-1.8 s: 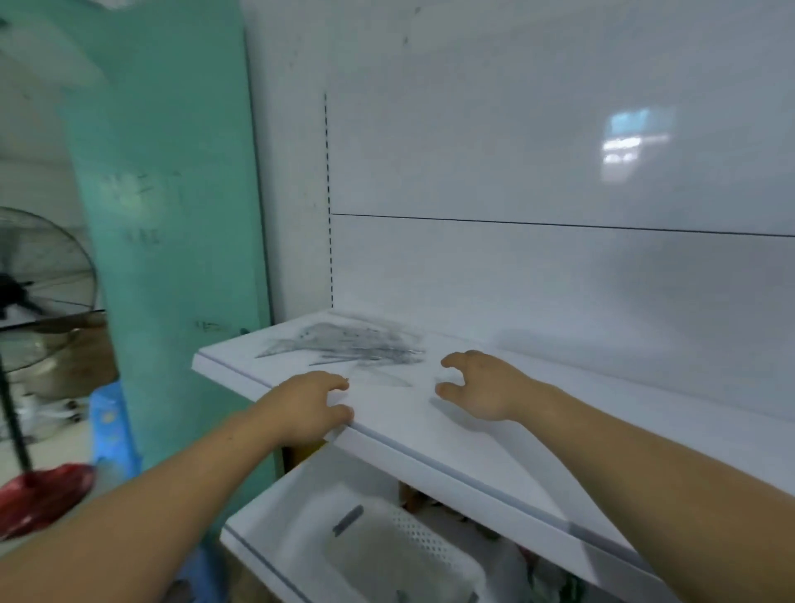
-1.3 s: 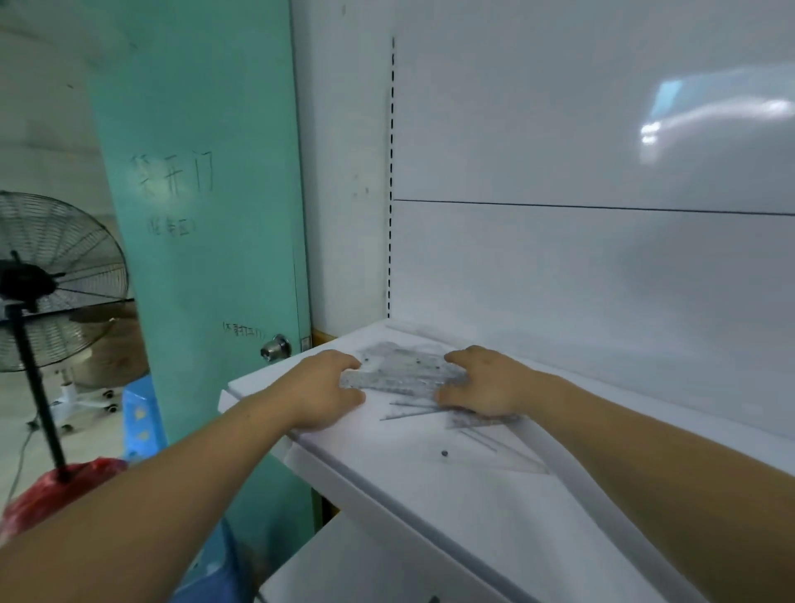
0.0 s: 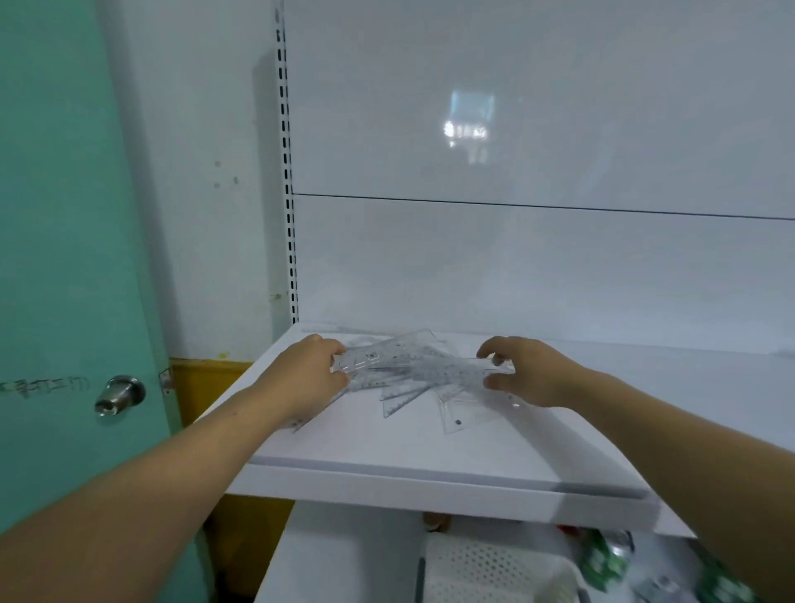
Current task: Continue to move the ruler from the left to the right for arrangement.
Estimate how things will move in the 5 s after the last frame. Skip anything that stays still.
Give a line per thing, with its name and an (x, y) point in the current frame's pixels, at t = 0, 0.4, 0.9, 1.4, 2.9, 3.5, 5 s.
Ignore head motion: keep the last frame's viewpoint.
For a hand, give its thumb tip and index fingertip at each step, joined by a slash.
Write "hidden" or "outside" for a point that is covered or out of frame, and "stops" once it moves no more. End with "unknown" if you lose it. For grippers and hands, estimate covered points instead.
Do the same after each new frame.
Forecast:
clear straight ruler: (385, 349) (529, 359) outside outside outside outside hidden
clear straight ruler: (462, 366) (652, 382) outside outside outside hidden hidden
left hand: (349, 369)/(346, 345) (498, 372)/(486, 347) outside outside outside outside (363, 390)/(334, 372)
right hand: (483, 378)/(477, 355) (683, 396)/(681, 374) outside outside outside outside (410, 339)/(407, 326)

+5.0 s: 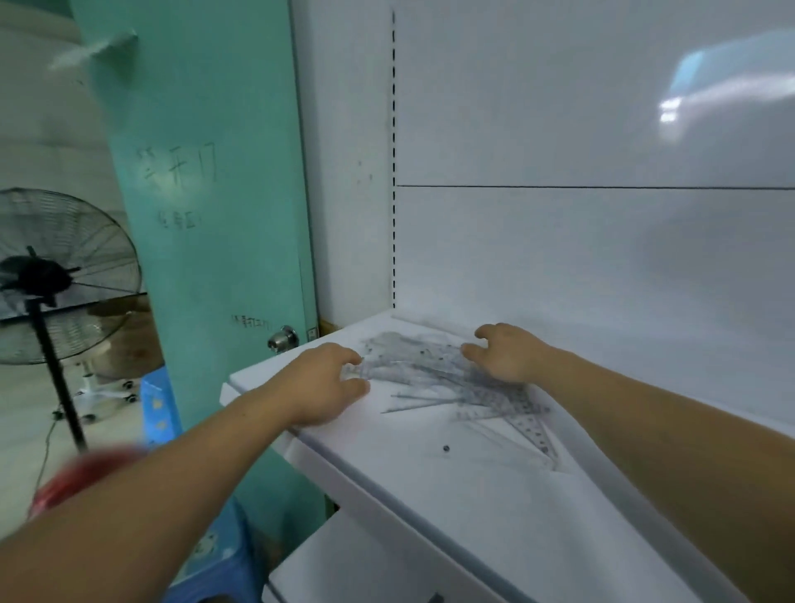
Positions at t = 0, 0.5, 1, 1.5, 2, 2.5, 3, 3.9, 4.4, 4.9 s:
clear straight ruler: hidden hidden (425, 350) (430, 321) (444, 303) (700, 429) hidden hidden hidden hidden
clear straight ruler: hidden hidden (446, 341) (455, 294) (488, 294) outside hidden hidden hidden hidden
left hand: (371, 379)/(363, 355) (387, 323)/(394, 308) (387, 327)/(400, 325) (388, 309)/(391, 313) (411, 305)/(426, 286) (620, 408)/(646, 376) unknown
right hand: (460, 344)/(477, 331) (459, 336)/(460, 328) (470, 339)/(476, 346) (484, 291)/(483, 299) (496, 310)/(516, 291) outside unknown

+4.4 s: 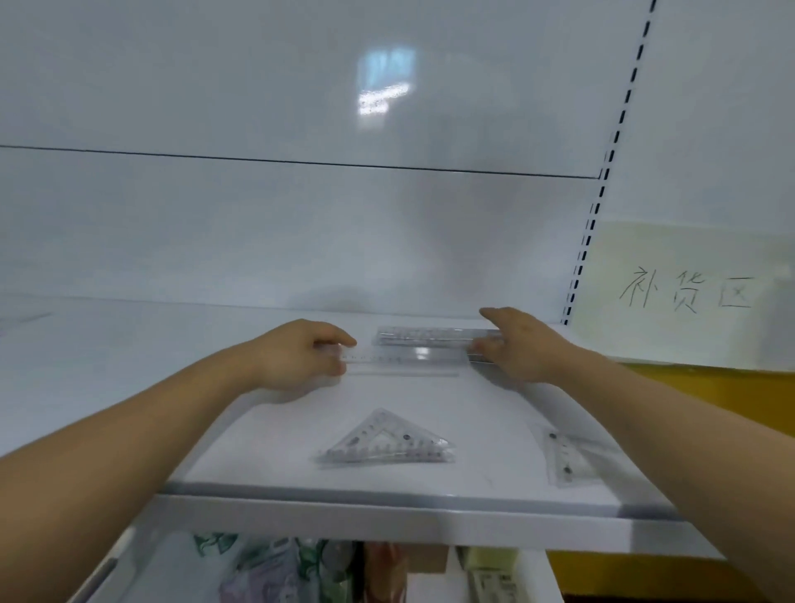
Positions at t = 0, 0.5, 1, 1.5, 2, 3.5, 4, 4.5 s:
clear straight ruler: (401, 357) (472, 340) (475, 340) hidden hidden hidden hidden hidden
left hand: (345, 367)/(358, 345) (429, 336)/(431, 314) (429, 338)/(428, 308) (255, 367)/(256, 329) outside outside outside outside
right hand: (471, 339)/(481, 307) (528, 371)/(557, 380) (527, 361)/(553, 336) (311, 325)/(338, 286) outside outside outside outside

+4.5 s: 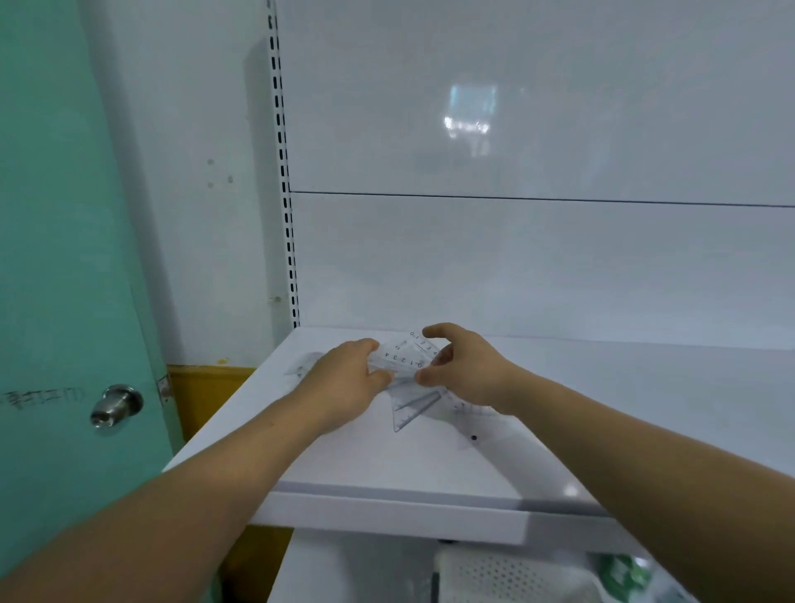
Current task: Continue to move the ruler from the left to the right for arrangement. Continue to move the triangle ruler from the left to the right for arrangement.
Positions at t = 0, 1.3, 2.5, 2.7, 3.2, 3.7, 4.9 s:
clear narrow triangle ruler: (416, 352) outside outside outside hidden hidden hidden
clear triangle ruler: (388, 367) outside outside outside hidden hidden hidden
left hand: (391, 364)/(377, 334) outside outside outside outside (562, 535)/(490, 489) (340, 393)/(332, 353)
right hand: (415, 374)/(421, 330) outside outside outside outside (621, 437)/(577, 390) (397, 373)/(387, 355)

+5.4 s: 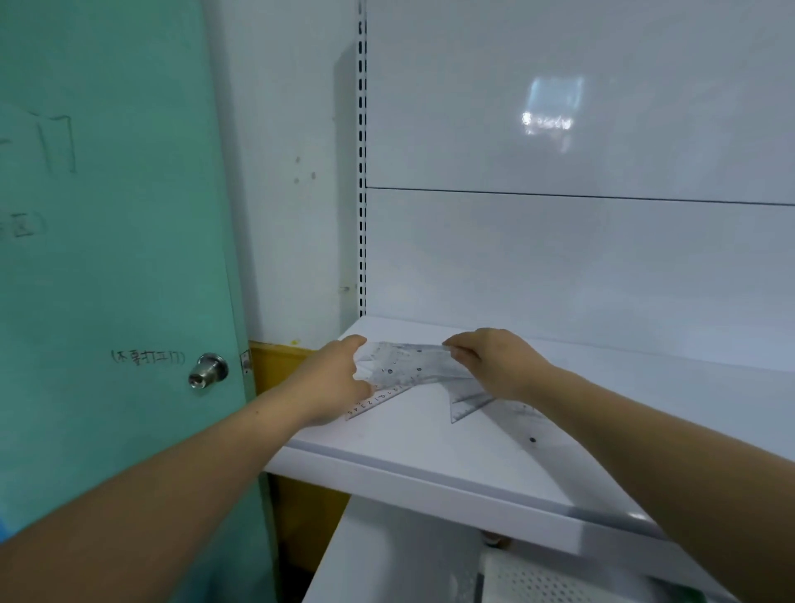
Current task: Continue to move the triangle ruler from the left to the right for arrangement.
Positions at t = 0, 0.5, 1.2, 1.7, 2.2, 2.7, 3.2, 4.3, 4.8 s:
clear triangle ruler: (385, 364) (376, 363) (456, 371) outside outside outside outside hidden hidden
clear triangle ruler: (441, 358) (450, 375) (531, 385) outside outside outside hidden hidden hidden
left hand: (377, 383)/(366, 331) (364, 377)/(353, 328) (446, 383)/(434, 332) outside outside outside outside outside/(716, 452) (452, 422)/(411, 384)
right hand: (453, 346)/(443, 347) (469, 369)/(465, 355) (563, 379)/(562, 346) outside unknown

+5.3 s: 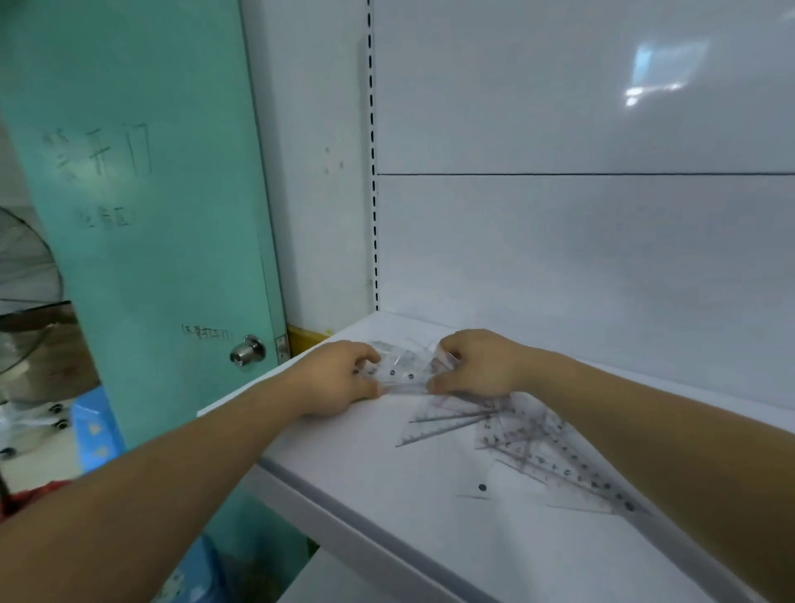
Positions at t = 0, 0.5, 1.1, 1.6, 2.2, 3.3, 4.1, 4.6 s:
clear triangle ruler: (388, 367) (365, 367) (369, 365) (644, 496) hidden hidden hidden hidden
clear triangle ruler: (425, 368) (425, 356) (459, 370) outside hidden hidden hidden hidden
left hand: (385, 387)/(380, 357) (350, 372)/(360, 334) (353, 375)/(358, 321) (620, 519)/(629, 415) unknown
right hand: (424, 381)/(451, 376) (443, 336)/(442, 355) (462, 393)/(481, 333) outside unknown

